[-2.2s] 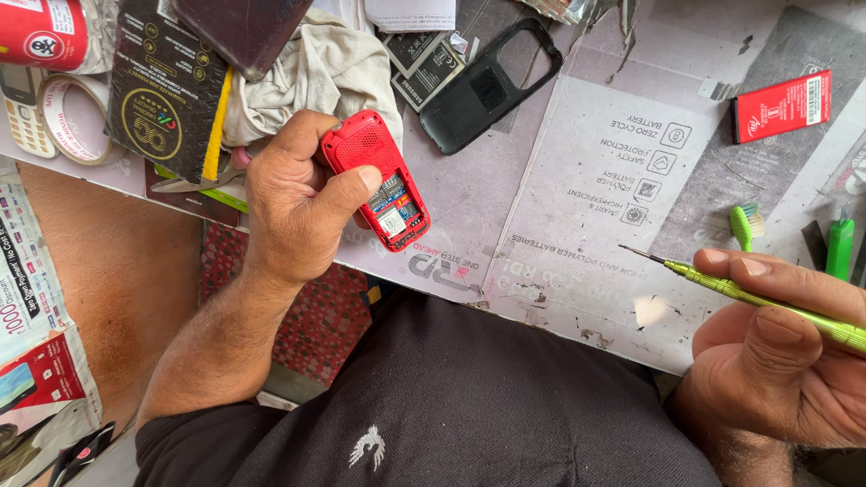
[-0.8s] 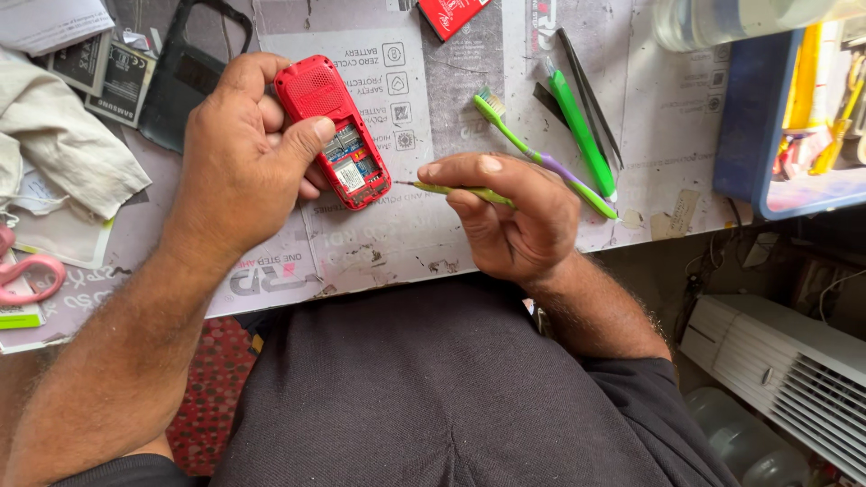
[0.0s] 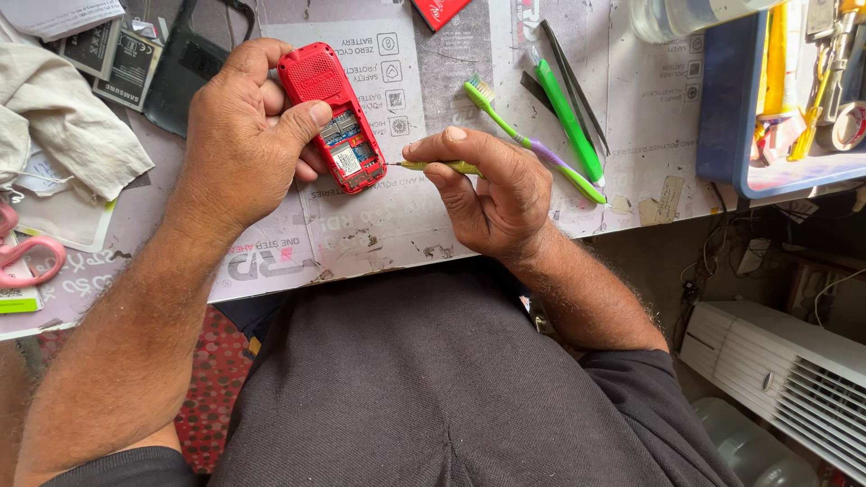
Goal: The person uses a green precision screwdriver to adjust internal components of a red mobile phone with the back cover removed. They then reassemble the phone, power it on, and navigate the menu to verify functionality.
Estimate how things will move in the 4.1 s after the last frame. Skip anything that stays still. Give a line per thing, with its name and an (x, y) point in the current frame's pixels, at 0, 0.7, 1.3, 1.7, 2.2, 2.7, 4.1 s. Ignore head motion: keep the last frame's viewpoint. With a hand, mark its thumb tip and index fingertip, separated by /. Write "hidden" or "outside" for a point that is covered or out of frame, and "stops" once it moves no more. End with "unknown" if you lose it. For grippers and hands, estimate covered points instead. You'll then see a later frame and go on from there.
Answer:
green precision screwdriver: (453, 166) (457, 166) (447, 159) (440, 169) (439, 162) (429, 164) (424, 163)
right hand: (428, 170)/(448, 133) (424, 172)/(444, 132) (418, 165)/(441, 125) (418, 177)/(437, 136) (425, 165)/(427, 127) (421, 166)/(426, 133) (414, 167)/(419, 129)

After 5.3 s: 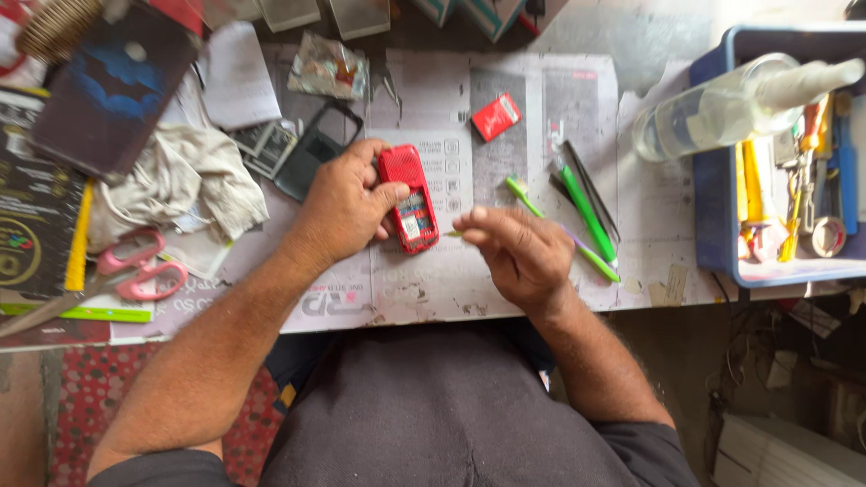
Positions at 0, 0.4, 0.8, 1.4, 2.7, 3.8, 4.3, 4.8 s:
red mobile phone: (409, 199) (408, 201) (408, 194) (408, 194) (410, 194) (410, 192) (371, 169) (377, 115)
green precision screwdriver: (460, 234) (472, 232) (467, 228) (465, 229) (468, 229) (523, 201) (474, 187) (435, 208)
left hand: (405, 187)/(396, 156) (407, 187)/(400, 159) (404, 184)/(396, 152) (404, 184)/(394, 151) (406, 183)/(397, 152) (405, 185)/(401, 148) (356, 149)/(359, 123) (344, 95)/(378, 92)
right hand: (466, 233)/(473, 211) (472, 226)/(478, 203) (471, 225)/(475, 204) (466, 227)/(477, 206) (470, 226)/(478, 203) (543, 205)/(554, 177) (451, 240)/(460, 220) (488, 129)/(515, 96)

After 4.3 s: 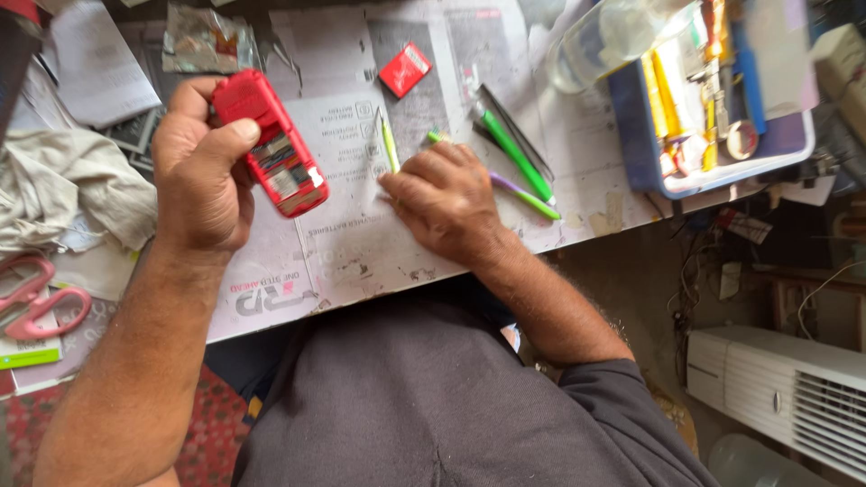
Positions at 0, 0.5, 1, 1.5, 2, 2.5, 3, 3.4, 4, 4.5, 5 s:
red mobile phone: (271, 143) (262, 82) (277, 53) (296, 85) (298, 79) (317, 78) (322, 80) (285, 46) (321, 59) (387, 3) outside
green precision screwdriver: (390, 146) (354, 173) (354, 173) (354, 173) (354, 173) (354, 173) (354, 173) (354, 173) (354, 173) (354, 173) (407, 170)
red phone battery: (405, 70) (402, 57) (387, 32) (381, 70) (330, 98) (312, 112) (318, 121) hidden hidden hidden hidden
left hand: (247, 123)/(245, 95) (215, 62)/(257, 55) (248, 33)/(282, 4) (211, 34)/(317, 41) (219, 39)/(318, 28) (254, 46)/(328, 26) (319, 78)/(343, 56) (292, 65)/(279, 14) (318, 72)/(306, 20) (357, 131)/(336, 88) (409, 173)/(397, 112)
right hand: (376, 206)/(381, 183) (394, 83)/(415, 43) (389, 40)/(387, 24) (405, 43)/(381, 18) (358, 101)/(359, 66) (330, 112)/(332, 85) (330, 97)/(358, 60) (344, 96)/(337, 78) (361, 100)/(352, 86) (415, 57)/(412, 45) (463, 14)/outside

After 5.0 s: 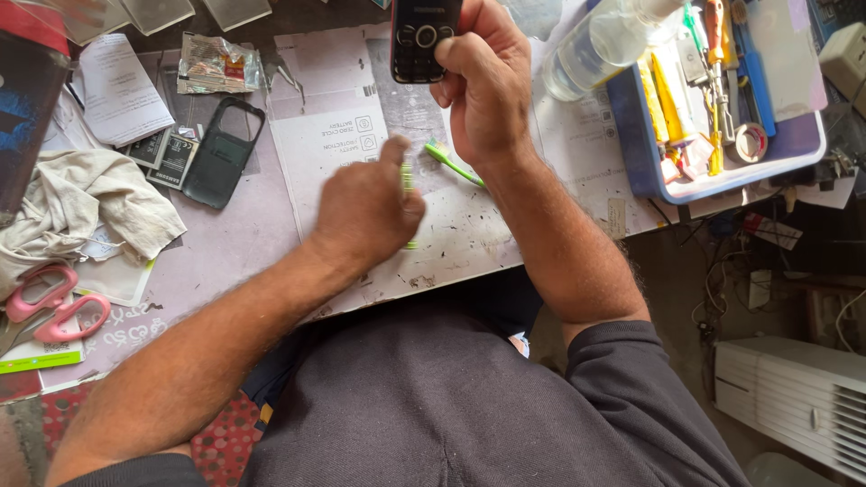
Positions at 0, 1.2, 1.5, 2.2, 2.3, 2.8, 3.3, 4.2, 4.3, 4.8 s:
red mobile phone: (425, 24) (343, 78) (340, 82) (338, 80) (338, 80) (339, 84) (337, 86) (346, 90) stops
left hand: (410, 192)/(397, 138) (331, 111)/(335, 71) (329, 108)/(334, 77) (326, 106)/(329, 75) (326, 107)/(329, 75) (327, 110)/(330, 81) (332, 110)/(329, 79) (336, 106)/(326, 81) (338, 106)/(328, 81) (342, 101)/(330, 71)
right hand: (449, 49)/(446, 35) (377, 108)/(372, 101) (379, 120)/(357, 98) (369, 112)/(360, 107) (368, 113)/(359, 107) (367, 115)/(358, 110) (366, 119)/(358, 114) (368, 126)/(368, 108) (369, 129)/(369, 109) (370, 114)/(368, 91)

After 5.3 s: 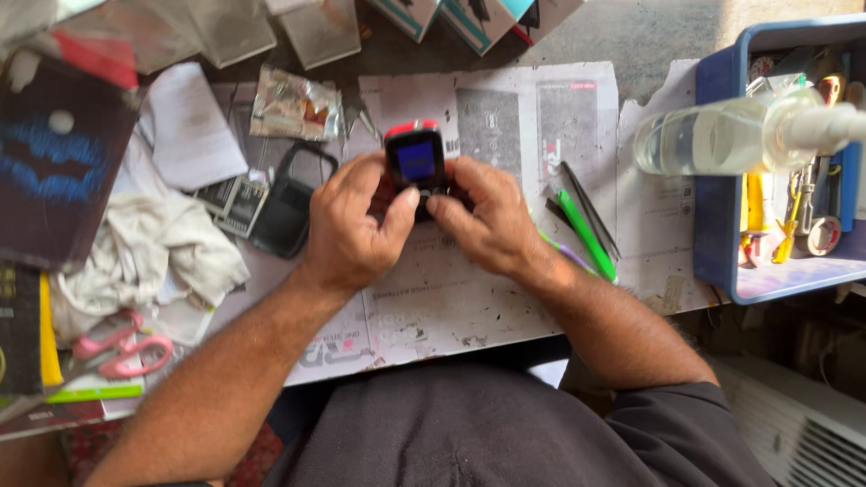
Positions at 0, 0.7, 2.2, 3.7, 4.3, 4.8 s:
red mobile phone: (417, 165) (414, 156) (420, 177) (427, 186) stops
left hand: (410, 195)/(398, 159) (401, 176)/(400, 165) (401, 195)/(408, 176) (410, 220)/(418, 178) stops
right hand: (434, 201)/(432, 174) (431, 182)/(424, 157) (431, 206)/(408, 172) (437, 208)/(415, 178) stops

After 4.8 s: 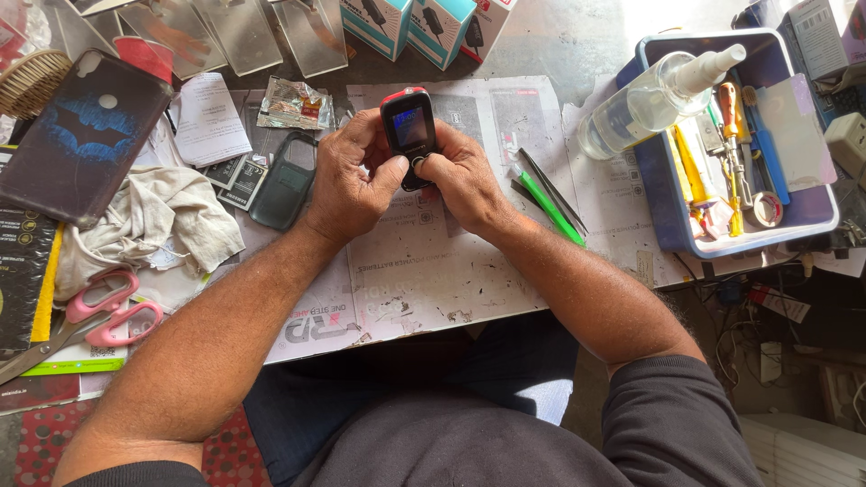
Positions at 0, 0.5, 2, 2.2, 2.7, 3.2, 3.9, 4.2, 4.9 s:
red mobile phone: (411, 138) (411, 136) (414, 140) (411, 137) (408, 138) (412, 139) (395, 128) (397, 125) (398, 121)
left hand: (396, 162)/(403, 118) (398, 162)/(402, 117) (400, 165)/(402, 121) (396, 163)/(401, 121) (394, 162)/(396, 119) (396, 164)/(399, 120) (383, 148)/(385, 113) (386, 144)/(385, 104) (385, 145)/(387, 105)

